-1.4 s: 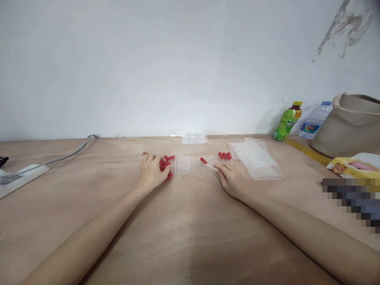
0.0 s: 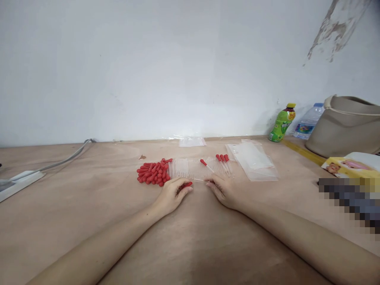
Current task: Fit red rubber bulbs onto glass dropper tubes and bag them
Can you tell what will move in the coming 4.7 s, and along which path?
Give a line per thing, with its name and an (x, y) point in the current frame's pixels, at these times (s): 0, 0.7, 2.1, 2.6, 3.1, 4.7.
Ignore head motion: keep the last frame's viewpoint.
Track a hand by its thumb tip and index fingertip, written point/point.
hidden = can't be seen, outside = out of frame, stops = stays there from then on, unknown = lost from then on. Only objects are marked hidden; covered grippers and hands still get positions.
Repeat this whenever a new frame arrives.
red rubber bulb: (188, 184) (191, 190) (189, 191) (189, 192) (212, 153) hidden
glass dropper tube: (201, 180) (200, 189) (200, 190) (199, 191) (220, 160) hidden
left hand: (191, 188)/(192, 184) (192, 191)/(195, 193) (195, 194)/(197, 193) (195, 195)/(197, 194) (192, 191)/(193, 175) (193, 192)/(195, 193)
right hand: (209, 183)/(205, 182) (206, 188)/(202, 190) (205, 190)/(205, 194) (203, 190)/(209, 199) (221, 162)/(223, 169) (229, 164)/(230, 166)

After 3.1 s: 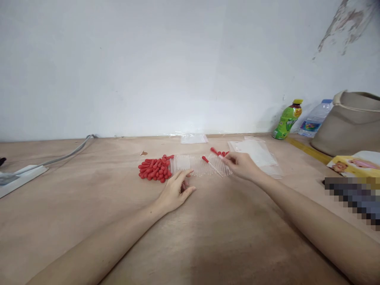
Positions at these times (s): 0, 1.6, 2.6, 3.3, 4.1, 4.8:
left hand: (193, 188)/(194, 172) (194, 189)/(196, 189) (194, 189)/(196, 190) (186, 174)/(184, 177) unknown
right hand: (223, 159)/(225, 166) (231, 161)/(232, 164) unknown

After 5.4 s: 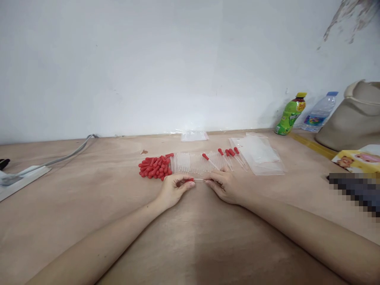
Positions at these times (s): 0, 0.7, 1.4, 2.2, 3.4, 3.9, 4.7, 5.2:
red rubber bulb: (189, 180) (191, 189) (190, 186) (235, 150) hidden hidden hidden hidden
glass dropper tube: (200, 180) (202, 187) (201, 185) (242, 157) hidden hidden hidden hidden
red rubber bulb: hidden hidden hidden hidden hidden (167, 146) (168, 138) (189, 181)
glass dropper tube: hidden hidden hidden hidden hidden hidden (227, 147) (203, 178)
left hand: (196, 183)/(195, 181) (197, 192)/(197, 190) (196, 190)/(197, 186) (192, 185)/(196, 182) (192, 184)/(190, 184) (169, 152)/(170, 151) (167, 140)/(167, 136) (194, 185)/(189, 182)
right hand: (209, 181)/(205, 184) (209, 186)/(206, 191) (205, 186)/(209, 192) (236, 155)/(244, 162) (235, 156)/(241, 160) (227, 161)/(233, 162) (225, 153)/(231, 157) (210, 181)/(209, 183)

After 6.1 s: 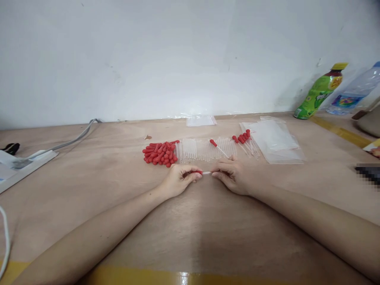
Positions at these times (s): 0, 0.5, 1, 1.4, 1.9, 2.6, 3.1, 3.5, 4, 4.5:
red rubber bulb: (198, 173) (197, 172) (197, 174) (196, 176) (197, 176) (247, 133) hidden hidden hidden hidden
glass dropper tube: (208, 173) (209, 171) (210, 174) (208, 176) (207, 177) (252, 142) hidden hidden hidden hidden
red rubber bulb: hidden hidden hidden hidden hidden hidden hidden (172, 134) (170, 128) (195, 168)
glass dropper tube: hidden hidden hidden hidden hidden hidden hidden (237, 149) (239, 128) (210, 161)
left hand: (201, 175)/(204, 174) (202, 175)/(204, 172) (203, 177)/(204, 175) (203, 180)/(203, 175) (202, 180)/(204, 175) (199, 177)/(203, 161) (197, 171)/(199, 163) (173, 140)/(176, 139) (170, 131)/(173, 128) (196, 169)/(192, 166)
right hand: (214, 173)/(212, 175) (216, 172)/(213, 173) (218, 173)/(215, 177) (213, 175)/(213, 179) (213, 178)/(216, 184) (246, 143)/(254, 147) unknown

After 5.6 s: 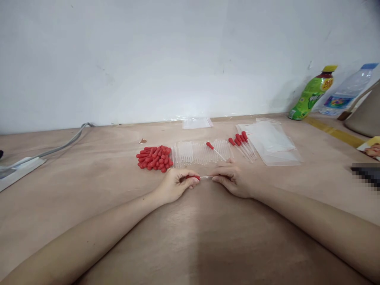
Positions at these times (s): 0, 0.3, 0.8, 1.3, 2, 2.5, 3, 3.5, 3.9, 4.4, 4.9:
red rubber bulb: (195, 177) (193, 179) (193, 182) (193, 181) (242, 136) hidden hidden hidden hidden hidden hidden
glass dropper tube: (207, 177) (206, 177) (205, 181) (203, 180) (249, 144) hidden hidden hidden hidden hidden hidden
red rubber bulb: hidden hidden hidden hidden hidden hidden hidden hidden hidden (162, 148) (156, 137)
glass dropper with red bulb: (214, 150) (214, 150) (214, 150) (214, 150) (214, 150) (214, 150) (219, 143) (238, 146) hidden hidden hidden
left hand: (198, 180)/(201, 181) (200, 182)/(202, 181) (201, 185)/(202, 183) (200, 182)/(203, 181) (196, 175)/(199, 176) (197, 179)/(200, 177) (197, 181)/(201, 178) (197, 181)/(201, 178) (197, 180)/(200, 178) (170, 150)/(167, 149) (167, 136)/(163, 138)
right hand: (215, 177)/(211, 181) (215, 177)/(212, 180) (210, 179)/(216, 188) (207, 178)/(209, 188) (251, 140)/(254, 147) (220, 152)/(227, 155) (222, 144)/(228, 153) (237, 143)/(243, 147) (235, 149)/(235, 151) (230, 148)/(231, 147) (231, 139)/(235, 140)

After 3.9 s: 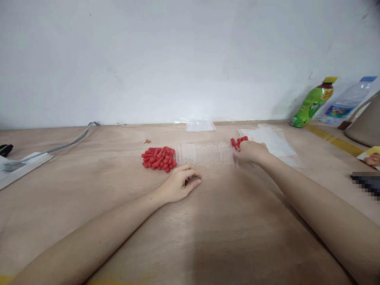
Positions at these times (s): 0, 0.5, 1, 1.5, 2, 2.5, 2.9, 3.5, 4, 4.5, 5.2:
red rubber bulb: hidden (166, 149) (162, 138) (196, 169) (197, 172) (198, 178) (197, 177) (196, 180) (195, 178) (240, 132) hidden
glass dropper tube: hidden hidden (235, 139) (212, 166) (209, 171) (210, 177) (209, 177) (209, 179) (206, 178) (248, 139) hidden
left hand: (200, 181)/(203, 179) (174, 151)/(171, 150) (173, 137)/(168, 139) (201, 174)/(198, 172) (203, 178)/(196, 173) (204, 181)/(204, 181) (204, 182)/(202, 179) (204, 184)/(203, 180) (202, 182)/(203, 179) stops
right hand: (237, 153)/(237, 155) (233, 151)/(233, 150) (234, 142)/(238, 144) (222, 171)/(219, 171) (218, 175)/(214, 176) (217, 177)/(214, 180) (218, 178)/(215, 177) (216, 179)/(214, 182) (211, 179)/(212, 183) (243, 143)/(249, 151) (236, 148)/(243, 155)

